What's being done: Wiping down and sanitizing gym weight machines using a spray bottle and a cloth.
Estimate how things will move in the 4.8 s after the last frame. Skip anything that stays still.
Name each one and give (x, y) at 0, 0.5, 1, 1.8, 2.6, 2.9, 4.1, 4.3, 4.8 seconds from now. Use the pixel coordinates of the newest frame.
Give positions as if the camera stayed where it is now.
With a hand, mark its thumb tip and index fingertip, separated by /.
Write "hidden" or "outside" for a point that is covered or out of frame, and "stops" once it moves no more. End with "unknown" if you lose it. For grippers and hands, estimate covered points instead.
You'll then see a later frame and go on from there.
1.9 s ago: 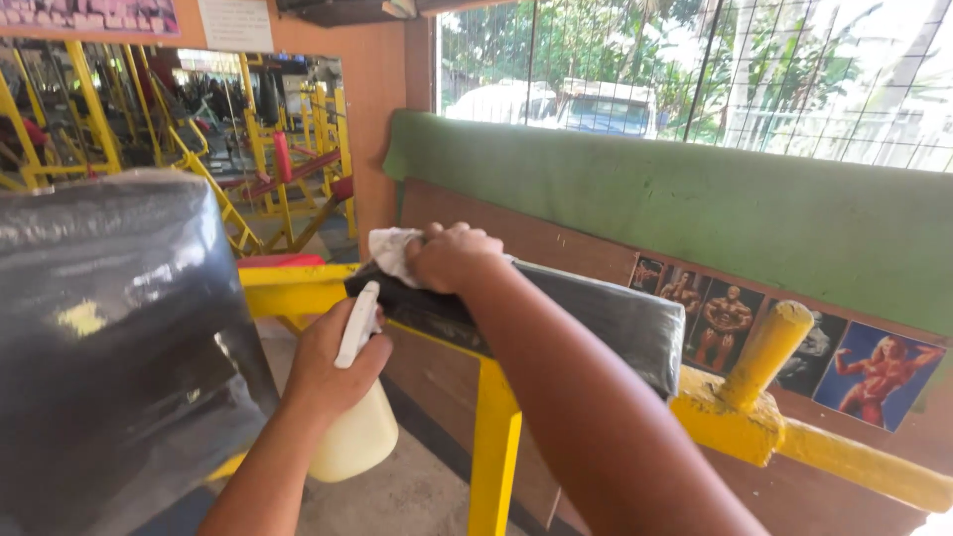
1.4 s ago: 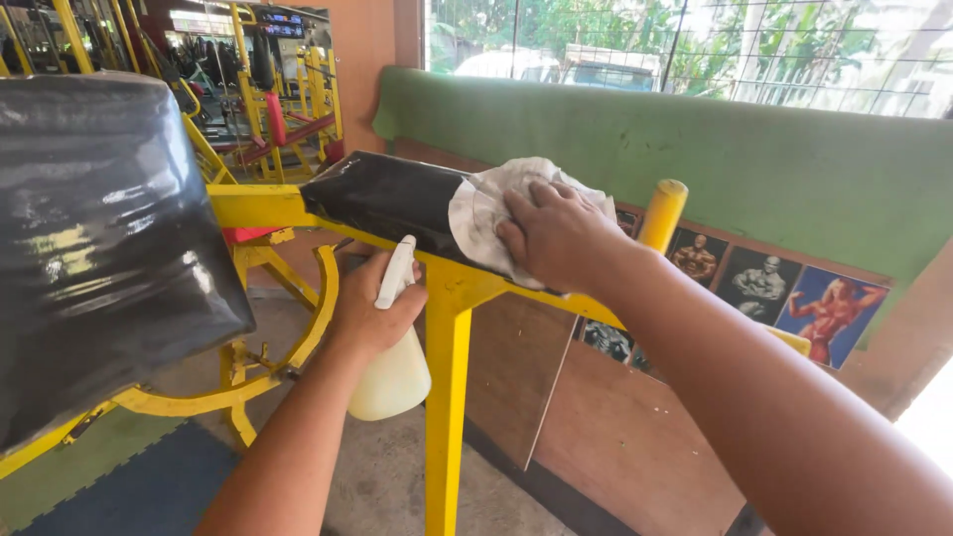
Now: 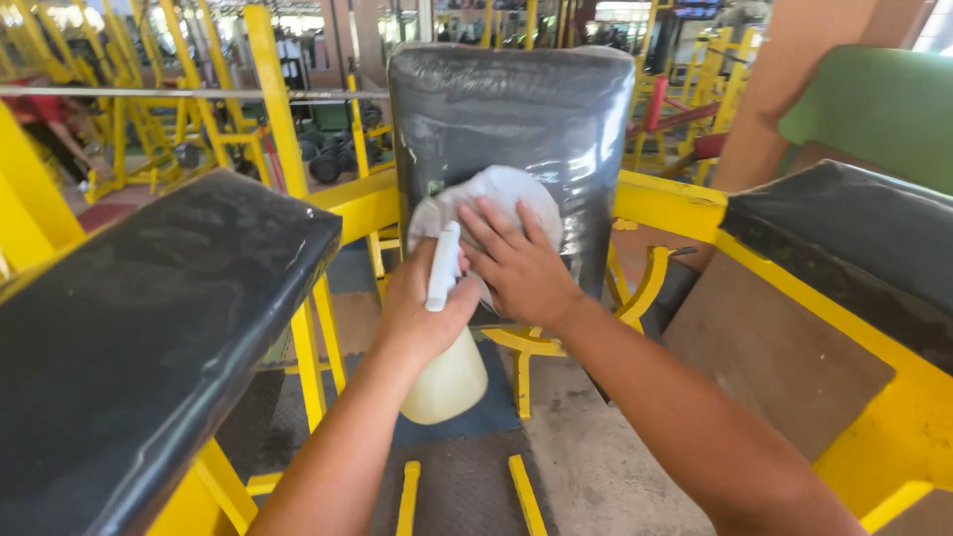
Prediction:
pale yellow spray bottle with white trigger: (442, 339) (419, 341) (478, 336) (536, 302) (431, 297) (408, 305) (417, 288) (413, 252) (413, 237)
white cleaning cloth: (488, 216) (433, 181) (539, 118) (613, 285) (463, 146) (538, 109) (424, 80) (529, 47) (478, 82)
left hand: (469, 277)/(458, 257) (433, 287)/(424, 263) (500, 285)/(495, 267) (556, 254)/(550, 243) (443, 236)/(432, 223) (434, 257)/(423, 233) (440, 238)/(425, 214) (434, 191)/(421, 169) (436, 179)/(428, 156)
right hand: (480, 278)/(458, 236) (417, 253)/(395, 191) (521, 148)/(534, 96) (621, 304)/(629, 276) (428, 195)/(437, 130) (503, 129)/(523, 83) (393, 73)/(409, 31) (512, 38)/(524, 17) (452, 113)/(454, 50)

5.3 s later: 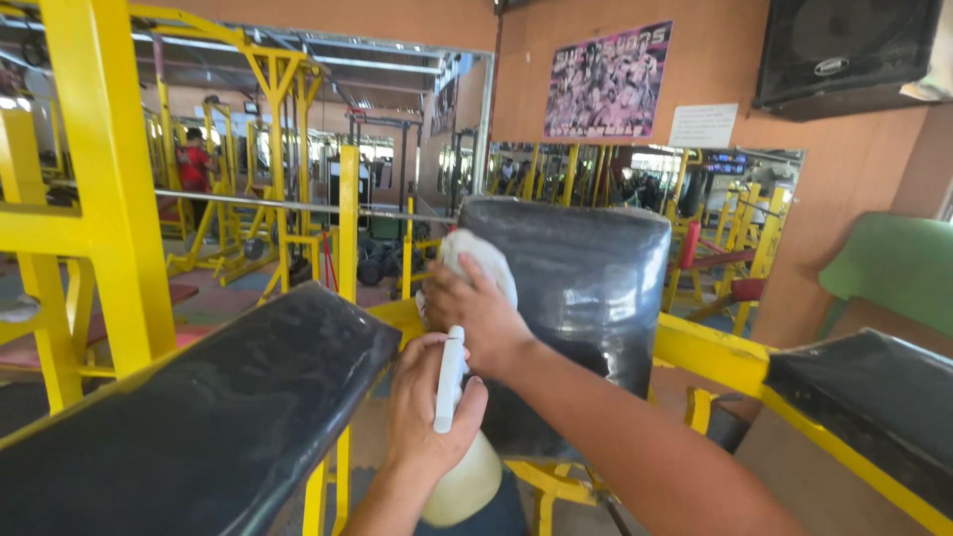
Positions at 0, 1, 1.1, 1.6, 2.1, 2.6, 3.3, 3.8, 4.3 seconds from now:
pale yellow spray bottle with white trigger: (457, 444) outside outside outside outside outside outside outside outside
white cleaning cloth: (476, 271) (502, 468) (496, 464) (490, 488) (559, 532) (507, 516) (411, 470) (512, 520) (615, 403)
left hand: (473, 381)/(463, 357) (437, 514)/(423, 468) (435, 513)/(420, 462) outside outside outside outside outside outside
right hand: (446, 340)/(431, 305) (500, 522)/(461, 496) (493, 520)/(456, 501) outside/(455, 524) outside outside/(478, 520) (405, 509)/(404, 464) outside/(473, 515) (635, 395)/(663, 370)

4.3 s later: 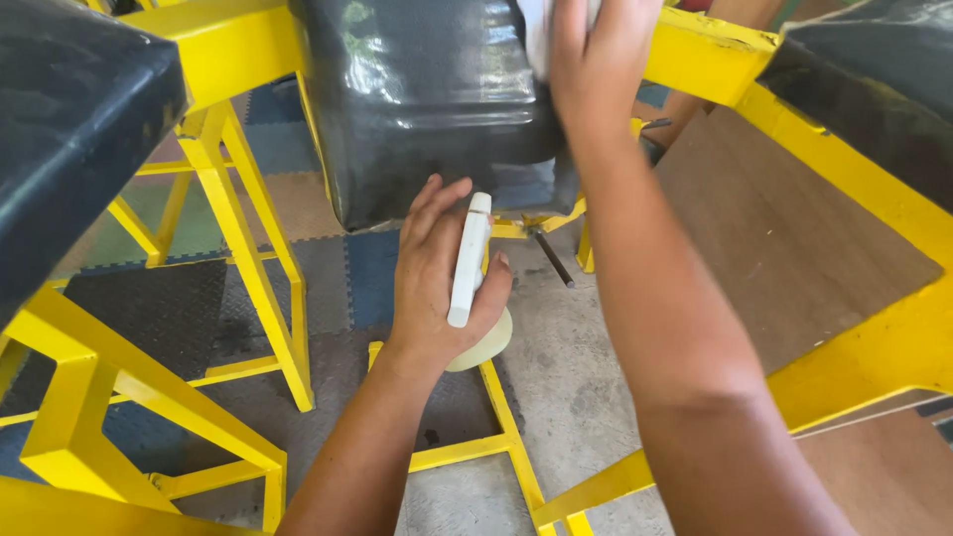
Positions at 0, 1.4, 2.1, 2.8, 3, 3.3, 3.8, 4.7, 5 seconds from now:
pale yellow spray bottle with white trigger: (475, 298) (532, 272) (545, 284) (587, 317) (646, 331) (688, 349) (727, 336) (788, 356) (834, 340)
white cleaning cloth: (548, 30) hidden (640, 148) (695, 182) (739, 230) (725, 229) (735, 204) (632, 171) (771, 193)
left hand: (498, 262)/(483, 220) (562, 226)/(567, 190) (583, 234)/(580, 209) (632, 272)/(629, 234) (688, 290)/(690, 249) (745, 314)/(747, 262) (780, 321)/(734, 240) (663, 181)/(624, 156) (775, 143)/(769, 147)

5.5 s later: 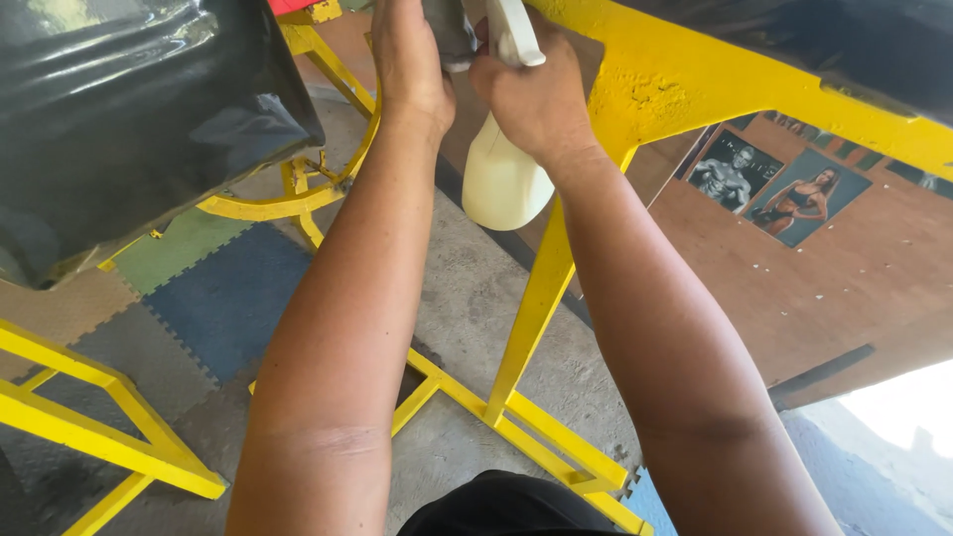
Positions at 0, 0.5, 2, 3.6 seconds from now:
pale yellow spray bottle with white trigger: (508, 131) (578, 187) (564, 191) (947, 341)
white cleaning cloth: (451, 30) (487, 17) (489, 25) (898, 135)
left hand: outside (531, 22)/outside (486, 59)/(490, 30) outside/(945, 109)
right hand: (487, 66)/(484, 38) (574, 148)/(574, 83) (542, 153)/(536, 98) outside

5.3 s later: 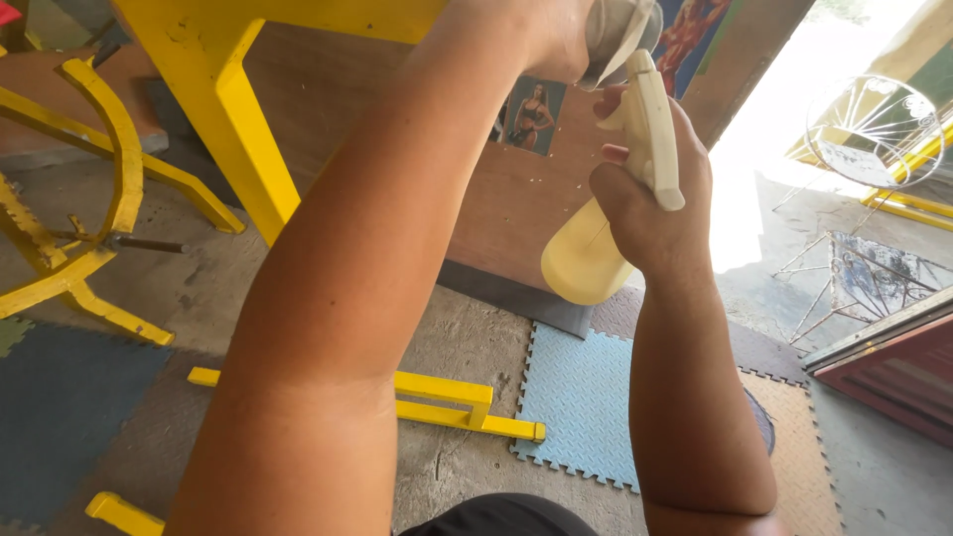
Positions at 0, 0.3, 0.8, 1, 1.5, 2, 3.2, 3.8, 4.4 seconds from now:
pale yellow spray bottle with white trigger: (610, 205) (621, 206) (631, 224) (636, 230) (647, 237) (528, 244) (296, 232) (328, 265) (265, 238)
white cleaning cloth: (618, 36) (595, 32) (541, 85) (580, 26) (592, 33) (354, 105) (190, 137) (253, 216) (185, 144)
left hand: (569, 60)/(586, 21) (561, 55)/(582, 11) (514, 65)/(534, 33) outside outside (306, 82)/(330, 63) (222, 161)/(161, 123) (289, 233)/(270, 198) (237, 197)/(143, 128)
right hand: (614, 170)/(613, 91) (627, 172)/(633, 92) (642, 189)/(641, 104) (644, 202)/(630, 128) (654, 210)/(651, 117) (530, 216)/(512, 127) (274, 199)/(255, 158) (308, 244)/(288, 198) (256, 228)/(201, 165)

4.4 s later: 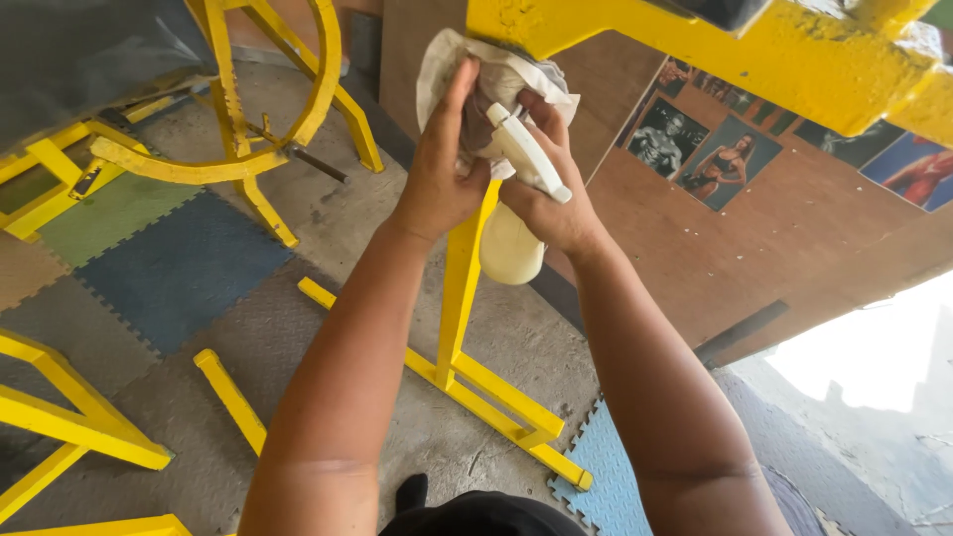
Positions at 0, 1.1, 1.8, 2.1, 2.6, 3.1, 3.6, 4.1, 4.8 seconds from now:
pale yellow spray bottle with white trigger: (517, 205) (429, 219) (395, 284) (398, 322) (404, 306) (428, 127) (482, 111) (204, 179) (265, 58)
white cleaning cloth: (491, 92) (485, 124) (452, 241) (441, 294) (444, 250) (484, 15) outside (284, 52) outside
left hand: (500, 157)/(474, 68) (454, 195)/(424, 140) (408, 272)/(392, 236) (406, 315)/(397, 287) (414, 301)/(407, 258) (451, 109)/(427, 2) (504, 83)/outside (223, 125)/(143, 32) (297, 44)/outside
right hand: (510, 192)/(496, 117) (468, 134)/(493, 118) (419, 251)/(453, 233) (412, 302)/(443, 285) (412, 260)/(444, 246) (453, 48)/(488, 17) outside (315, 17)/(279, 8) outside

